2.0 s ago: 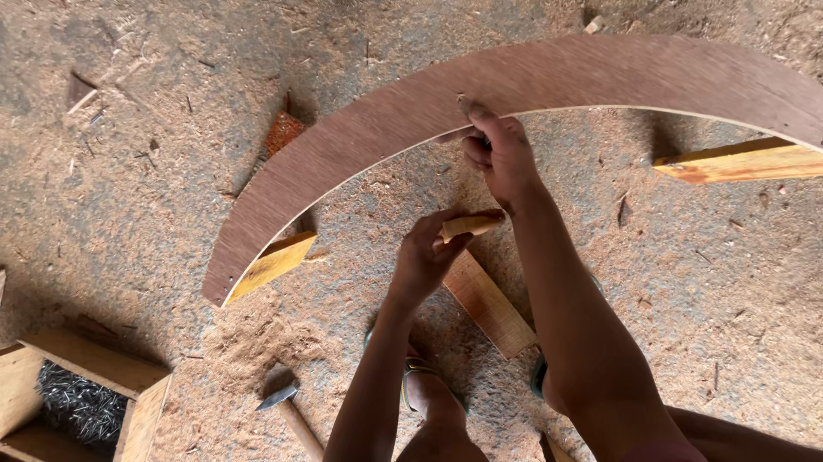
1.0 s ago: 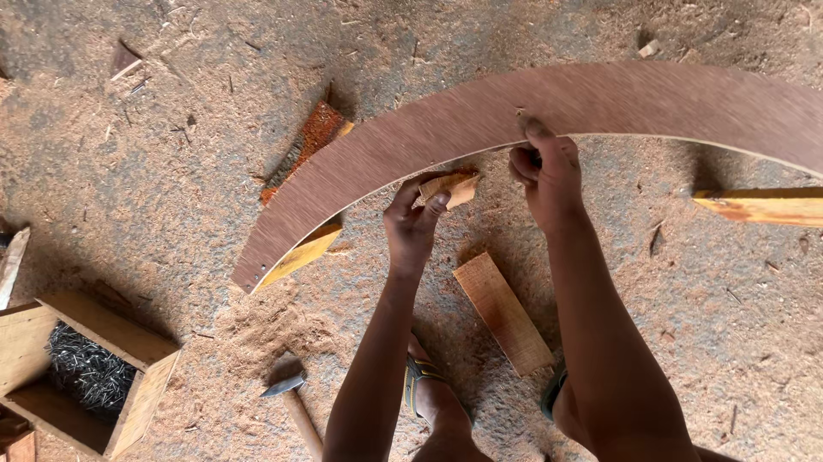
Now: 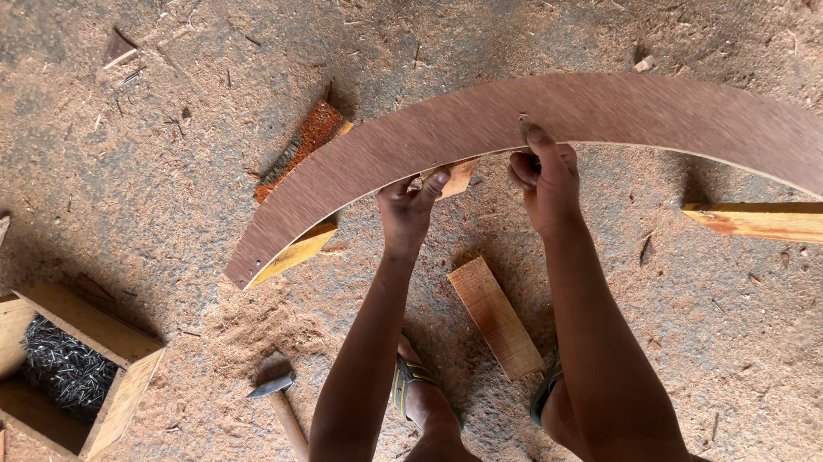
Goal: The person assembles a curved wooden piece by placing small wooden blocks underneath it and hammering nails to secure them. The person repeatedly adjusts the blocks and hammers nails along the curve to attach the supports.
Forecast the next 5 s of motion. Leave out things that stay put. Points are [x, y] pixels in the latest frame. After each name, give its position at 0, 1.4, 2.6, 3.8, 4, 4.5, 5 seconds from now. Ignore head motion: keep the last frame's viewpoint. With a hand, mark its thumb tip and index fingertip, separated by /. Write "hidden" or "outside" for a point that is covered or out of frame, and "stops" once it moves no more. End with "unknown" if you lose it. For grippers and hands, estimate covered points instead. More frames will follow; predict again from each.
left hand: [442, 177]/[438, 164] [446, 173]/[443, 162] [417, 207]/[410, 206] [436, 182]/[424, 159] [433, 181]/[426, 157] unknown
right hand: [529, 133]/[530, 157] [517, 143]/[523, 165] [506, 145]/[502, 175] [462, 177]/[466, 170] [464, 175]/[467, 167] unknown

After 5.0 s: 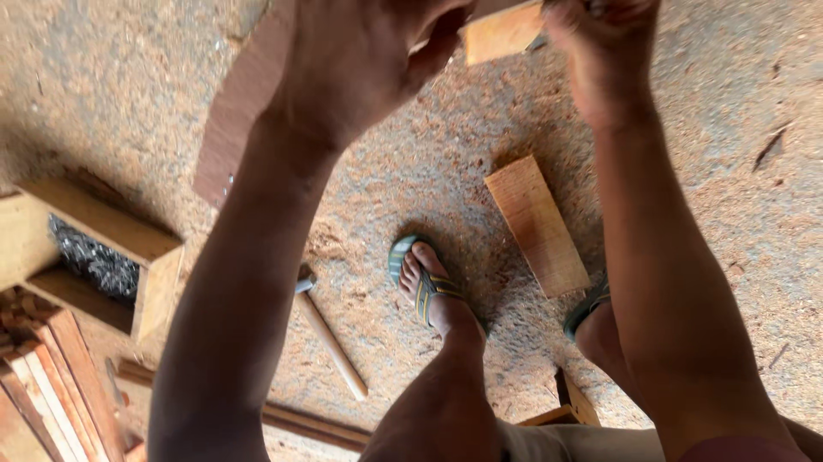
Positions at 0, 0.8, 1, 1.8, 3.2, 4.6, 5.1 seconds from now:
wooden-handled hammer: [325, 334] [325, 334] [325, 334] [325, 334] [325, 334] [325, 334] [320, 315]
left hand: [459, 25]/[458, 6] [470, 28]/outside [477, 14]/outside [472, 9]/outside [489, 6]/outside [424, 74]/[411, 42] [350, 309]/[309, 313]
right hand: [550, 3]/[564, 16] [548, 3]/outside outside [571, 9]/outside [548, 22]/[543, 8] outside outside

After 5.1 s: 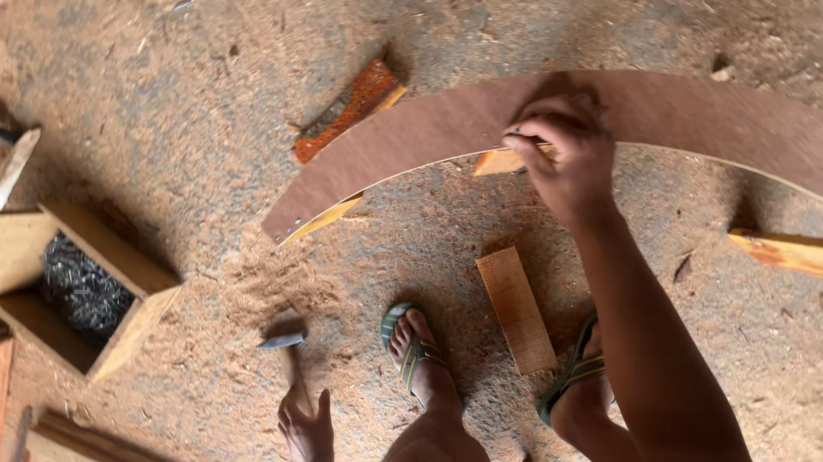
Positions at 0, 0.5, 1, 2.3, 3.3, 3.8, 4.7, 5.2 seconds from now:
wooden-handled hammer: [297, 381] [304, 375] [425, 247] [430, 193] [384, 290] stops
small steel nail: [513, 135] [511, 133] hidden hidden [492, 140] hidden hidden hidden
left hand: [325, 380]/[282, 379] [328, 386]/[308, 384] [397, 301]/[383, 268] [386, 255]/[374, 218] [492, 146]/[490, 96] [497, 140]/[480, 118] [494, 147]/[478, 125] [493, 148]/[470, 130]
right hand: [506, 123]/[517, 135] [506, 125]/[519, 136] [504, 138]/[514, 139] [495, 140]/[508, 138] [497, 142]/[506, 143] [537, 163]/[545, 156] [518, 163]/[518, 159] [543, 135]/[545, 140]

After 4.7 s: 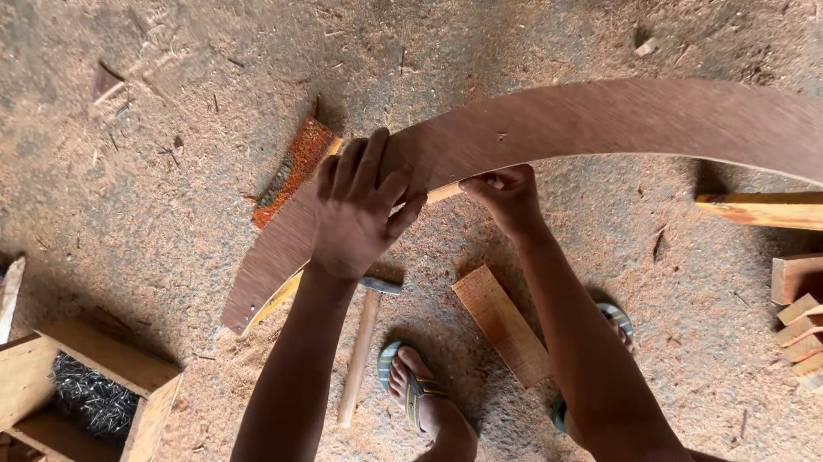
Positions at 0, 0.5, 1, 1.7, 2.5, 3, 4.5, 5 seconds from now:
wooden-handled hammer: [364, 339] [364, 339] [364, 339] [381, 327] [375, 251] [355, 242] [92, 441] [333, 285]
left hand: [423, 186]/[403, 169] [424, 186]/[398, 174] [393, 229]/[372, 214] [382, 344]/[365, 325] [351, 314]/[329, 273] [342, 303]/[315, 259] [327, 370]/[333, 355] [343, 323]/[328, 322]
right hand: [466, 183]/[465, 179] [478, 155]/[483, 157] [472, 146]/[477, 145] [472, 149]/[474, 148] [464, 150]/[463, 141] [465, 148]/[466, 138] [465, 144]/[463, 132] [461, 140]/[463, 126]

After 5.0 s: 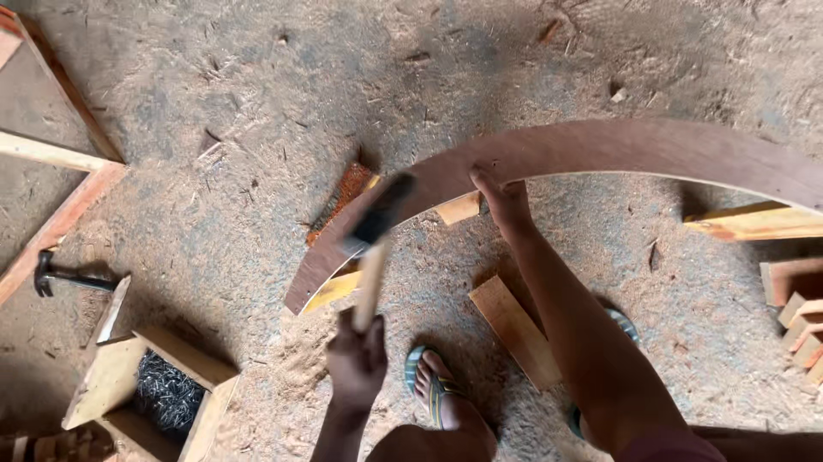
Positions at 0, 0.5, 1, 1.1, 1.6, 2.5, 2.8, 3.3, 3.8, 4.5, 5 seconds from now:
reddish-tan wooden block: [517, 332] [517, 332] [517, 332] [517, 332] [517, 332] [510, 330] [479, 316] [390, 255] [380, 250] stops
wooden-handled hammer: [370, 278] [397, 260] [381, 391] [376, 415] [361, 403] stops
left hand: [377, 315]/[366, 315] [388, 309]/[382, 315] [393, 427]/[399, 443] [394, 447]/outside [427, 325]/[421, 313] [492, 311]/[469, 289] [461, 291]/[460, 280] [393, 265]/[389, 255] [387, 261]/[383, 250] [354, 275]/[326, 259] [373, 260]/[351, 234]
right hand: [472, 172]/[474, 162] [472, 171]/[479, 156] [472, 201]/[475, 189] [474, 202]/[476, 192] [500, 215]/[503, 205] [504, 315]/[528, 293] [481, 301]/[491, 283] [420, 253]/[433, 251] [416, 243]/[417, 236] [408, 247]/[409, 234] [403, 246]/[404, 231]

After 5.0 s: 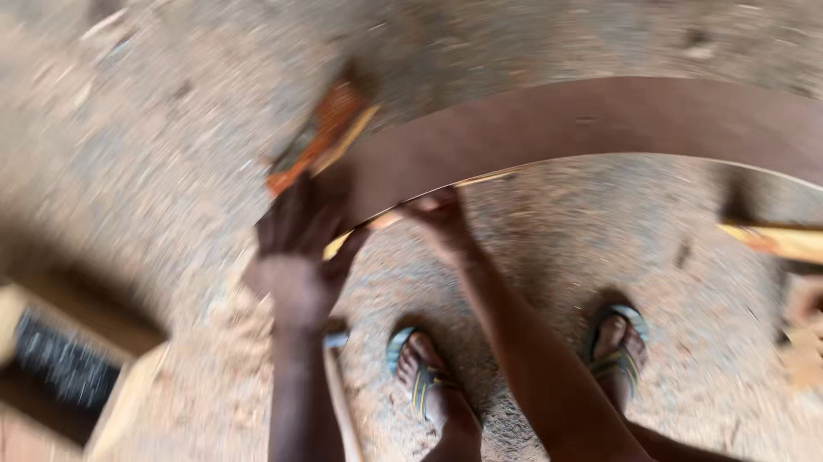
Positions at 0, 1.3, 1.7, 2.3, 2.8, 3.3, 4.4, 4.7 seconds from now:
left hand: [368, 229]/[341, 191] [351, 215]/[348, 190] [361, 225]/[345, 195] [366, 230]/[347, 194] [369, 238]/[348, 195] [372, 234]/[353, 194] [363, 217]/[348, 196] [367, 216]/[348, 191]
right hand: [400, 205]/[402, 185] [420, 204]/[425, 181] [421, 206]/[426, 169] [408, 210]/[412, 178] [412, 210]/[413, 173] [419, 206]/[423, 173] [422, 199]/[436, 173] [424, 199]/[435, 180]

